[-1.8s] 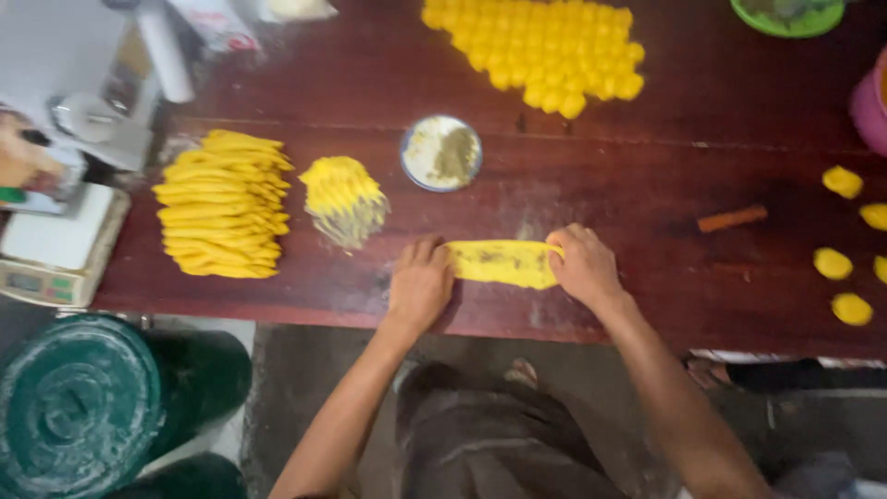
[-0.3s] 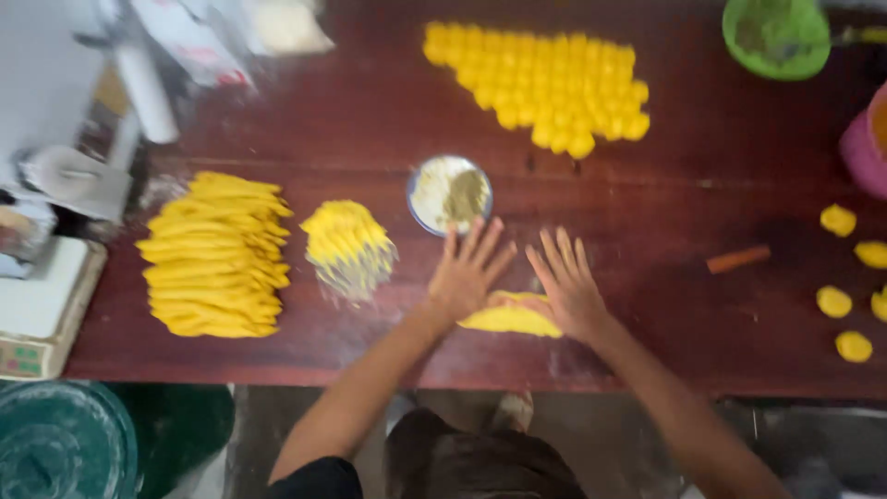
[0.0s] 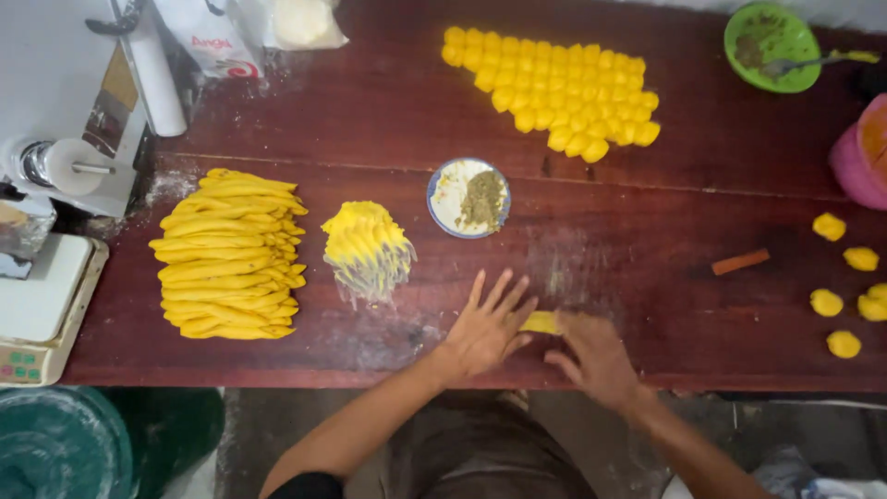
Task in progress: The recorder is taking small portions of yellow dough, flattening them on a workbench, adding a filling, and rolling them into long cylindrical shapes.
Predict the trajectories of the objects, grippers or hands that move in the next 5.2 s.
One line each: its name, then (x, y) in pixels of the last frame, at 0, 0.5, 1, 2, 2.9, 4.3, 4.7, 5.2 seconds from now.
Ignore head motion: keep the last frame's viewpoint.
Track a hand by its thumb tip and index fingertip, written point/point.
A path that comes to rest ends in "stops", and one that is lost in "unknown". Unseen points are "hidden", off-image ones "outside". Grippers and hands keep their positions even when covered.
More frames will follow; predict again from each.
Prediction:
yellow dough piece: (538, 323) (537, 318) (541, 336) (553, 317) (240, 283) hidden hidden hidden
yellow dough piece: (453, 55) (453, 55) (453, 55) (453, 55) (453, 55) (477, 87) (469, 280) (444, 312)
left hand: (531, 341)/(533, 301) (533, 308)/(529, 250) (536, 343)/(538, 296) (545, 330)/(534, 287) (218, 295)/(185, 265) (476, 100)/(465, 80) (468, 283)/(465, 263) (430, 285)/(441, 310)
right hand: (549, 359)/(558, 324) (538, 306)/(546, 249) (540, 348)/(552, 295) (573, 332)/(575, 303) (281, 289)/(270, 268) (657, 255)/(658, 239) (474, 280)/(477, 274) (434, 307)/(445, 306)

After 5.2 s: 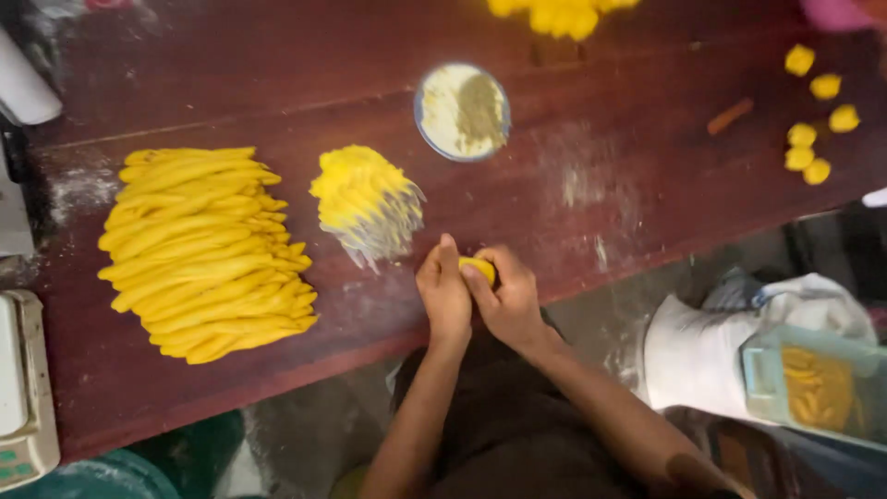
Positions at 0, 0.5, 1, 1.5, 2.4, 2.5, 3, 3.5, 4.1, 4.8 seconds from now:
yellow dough piece: (475, 272) (507, 302) (386, 412) (333, 411) (564, 203) (563, 207) (555, 187) (559, 186) (567, 173) (548, 185)
left hand: (445, 240)/(463, 266) (466, 275)/(478, 308) (361, 401)/(372, 437) (333, 380)/(337, 404) (546, 222)/(548, 207) (533, 223)/(541, 211) (519, 206)/(525, 194) (527, 203)/(527, 195) (523, 191)/(527, 186) (550, 226)/(536, 206)
right hand: (464, 269)/(474, 263) (524, 286)/(517, 286) (395, 276)/(368, 229) (418, 290)/(390, 251) (555, 254)/(575, 213) (559, 247)/(575, 211) (550, 222)/(587, 176) (540, 230)/(569, 178) (505, 225)/(519, 184) (531, 243)/(544, 183)

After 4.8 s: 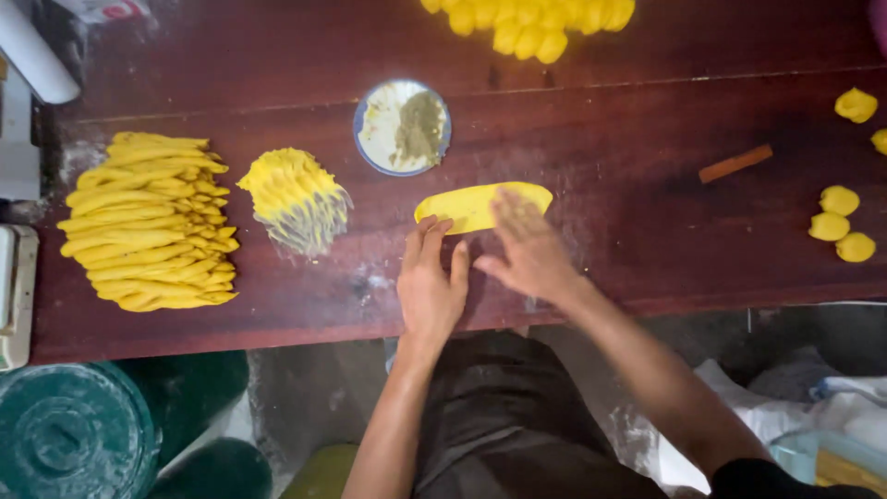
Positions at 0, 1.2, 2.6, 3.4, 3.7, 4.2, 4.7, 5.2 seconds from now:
yellow dough piece: (482, 207) (474, 202) (465, 210) (466, 219) (481, 225) (473, 208) (471, 215) (448, 234)
left hand: (464, 249)/(452, 227) (185, 331)/(171, 311) (454, 267)/(431, 227) (486, 263)/(475, 227) (462, 258)/(454, 227) (420, 220)/(417, 195) (427, 218)/(414, 210) (392, 260)/(393, 255)
right hand: (475, 264)/(491, 203) (414, 181)/(401, 159) (474, 260)/(469, 213) (499, 287)/(507, 233) (536, 239)/(539, 234) (514, 216)/(538, 177) (511, 200)/(514, 196) (505, 245)/(513, 239)

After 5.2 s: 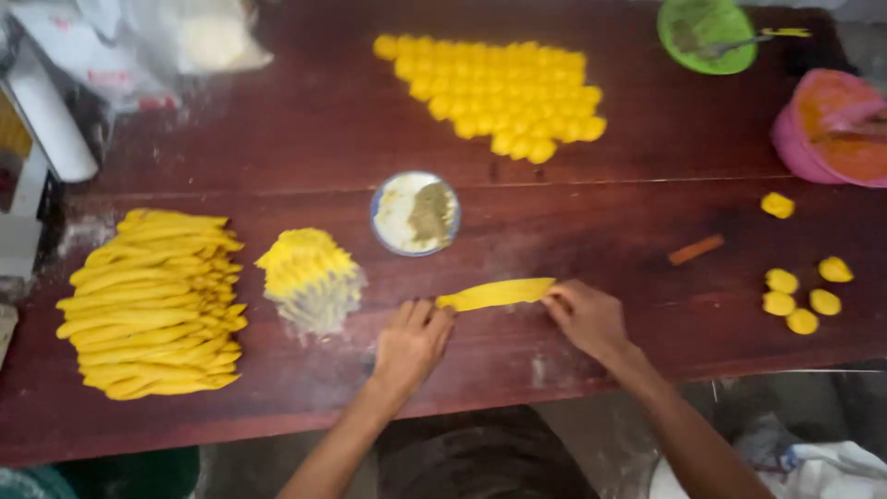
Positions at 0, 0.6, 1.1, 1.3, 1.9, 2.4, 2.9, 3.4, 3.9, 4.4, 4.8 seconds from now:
yellow dough piece: (496, 292) (509, 290) (500, 290) (496, 301) (502, 292) (498, 291) (505, 283) (515, 294) (544, 315) (256, 340) hidden
left hand: (449, 319)/(449, 314) (502, 296)/(495, 241) (484, 316)/(492, 299) (490, 309)/(485, 259) (487, 311)/(486, 275) (493, 295)/(493, 241) (493, 275)/(490, 243) (523, 320)/(514, 288) (531, 335)/(529, 324) (212, 375)/(197, 340) (113, 398)/(92, 379)
right hand: (546, 303)/(553, 297) (510, 298)/(511, 229) (500, 328)/(505, 295) (495, 314)/(497, 256) (509, 305)/(511, 257) (496, 296)/(503, 231) (509, 298)/(510, 252) (526, 328)/(524, 289) (564, 313)/(566, 306) (297, 347)/(289, 327) (389, 343)/(385, 334)

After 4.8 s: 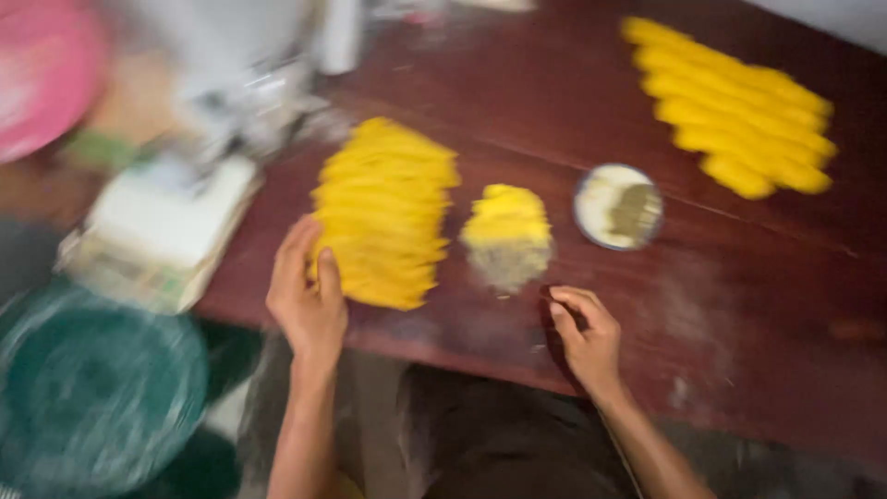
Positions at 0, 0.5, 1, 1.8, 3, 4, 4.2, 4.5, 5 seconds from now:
yellow dough piece: (714, 165) (714, 165) (766, 202) (600, 351) (478, 385) (601, 388) (746, 385) (703, 346) (704, 327)
left hand: (327, 250)/(323, 227) (651, 215)/(657, 206) (781, 211)/(791, 198) (592, 316)/(594, 339) (465, 368)/(466, 390) (609, 402)/(612, 368) (740, 392)/(760, 361) (676, 338)/(689, 321) (668, 325)/(682, 314)
right hand: (551, 306)/(551, 296) (766, 353)/(762, 347) (830, 316)/(830, 303) (589, 347)/(607, 342) (535, 311)/(534, 252) (679, 385)/(677, 357) (778, 456)/(784, 423) (696, 392)/(730, 366) (669, 361)/(712, 332)

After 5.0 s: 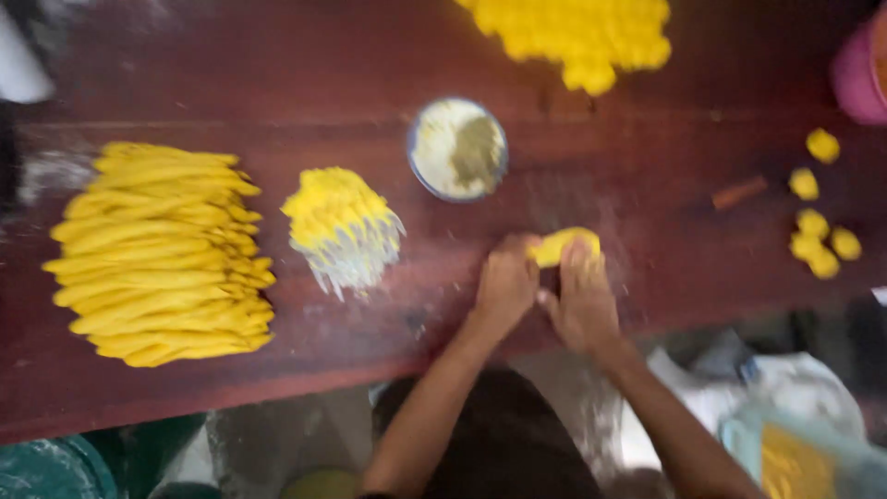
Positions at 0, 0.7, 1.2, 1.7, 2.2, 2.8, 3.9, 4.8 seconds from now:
yellow dough piece: (561, 248) (563, 256) (551, 250) (531, 252) (543, 242) (551, 242) (570, 246) (570, 246)
left hand: (529, 260)/(538, 245) (533, 271)/(540, 260) (512, 260)/(517, 247) (456, 281)/(453, 265) (284, 245)/(321, 243) (222, 308)/(252, 321) (282, 368)/(296, 361) (345, 361)/(355, 354)
right hand: (544, 292)/(570, 249) (519, 302)/(557, 254) (493, 307)/(515, 255) (578, 273)/(600, 237) (593, 265)/(599, 238) (504, 275)/(512, 235) (492, 207)/(481, 181) (574, 262)/(562, 247)

